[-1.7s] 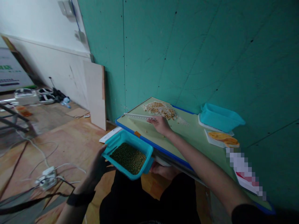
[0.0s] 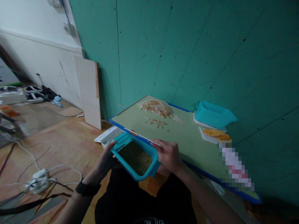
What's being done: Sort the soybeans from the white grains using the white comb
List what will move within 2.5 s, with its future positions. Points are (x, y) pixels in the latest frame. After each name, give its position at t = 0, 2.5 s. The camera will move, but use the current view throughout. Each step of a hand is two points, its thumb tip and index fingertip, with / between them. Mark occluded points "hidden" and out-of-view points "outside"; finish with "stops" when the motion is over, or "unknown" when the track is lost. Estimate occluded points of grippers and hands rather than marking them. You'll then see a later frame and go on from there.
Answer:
white slotted plastic comb: (144, 139) (162, 120)
right hand: (154, 143)/(148, 142) (167, 124)/(166, 126)

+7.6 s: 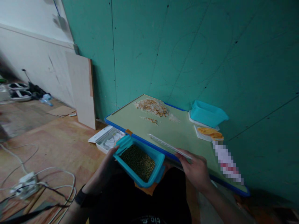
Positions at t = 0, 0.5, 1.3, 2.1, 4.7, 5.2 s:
white slotted plastic comb: (169, 147) (172, 124) (165, 123) (162, 129) (152, 114) (148, 114)
right hand: (178, 154)/(172, 151) (177, 131)/(177, 136) (171, 128)/(171, 131) (167, 135)/(166, 136) (155, 118)/(157, 120) (153, 118)/(155, 120)

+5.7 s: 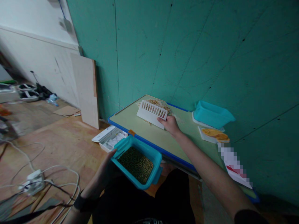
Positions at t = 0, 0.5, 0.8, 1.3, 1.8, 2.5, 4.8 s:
white slotted plastic comb: (152, 114) (148, 116) (147, 117) (157, 123) (163, 130) (158, 125) (164, 115)
turquoise tub of green beans and soybeans: (137, 162) (137, 162) (134, 160) (134, 159) (135, 159) (133, 156) hidden
left hand: (118, 149)/(124, 149) (117, 149)/(125, 150) (115, 148)/(118, 147) (114, 147)/(111, 146) (115, 147)/(118, 144) (113, 145)/(119, 145) unknown
right hand: (156, 119)/(158, 121) (153, 120)/(154, 121) (152, 122)/(154, 124) (162, 128)/(163, 130) (169, 136)/(168, 138) (163, 131)/(163, 133) (168, 119)/(169, 120)

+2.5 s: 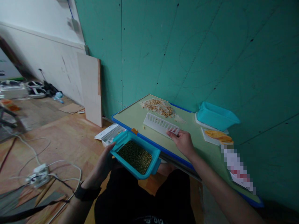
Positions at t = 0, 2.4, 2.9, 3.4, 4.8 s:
white slotted plastic comb: (161, 125) (167, 115) (163, 117) (161, 118) (154, 142)
turquoise tub of green beans and soybeans: (135, 154) hidden hidden (138, 165) hidden
right hand: (166, 131)/(166, 133) (171, 119)/(171, 120) (168, 121)/(169, 123) (165, 122)/(166, 123) (164, 151)/(159, 148)

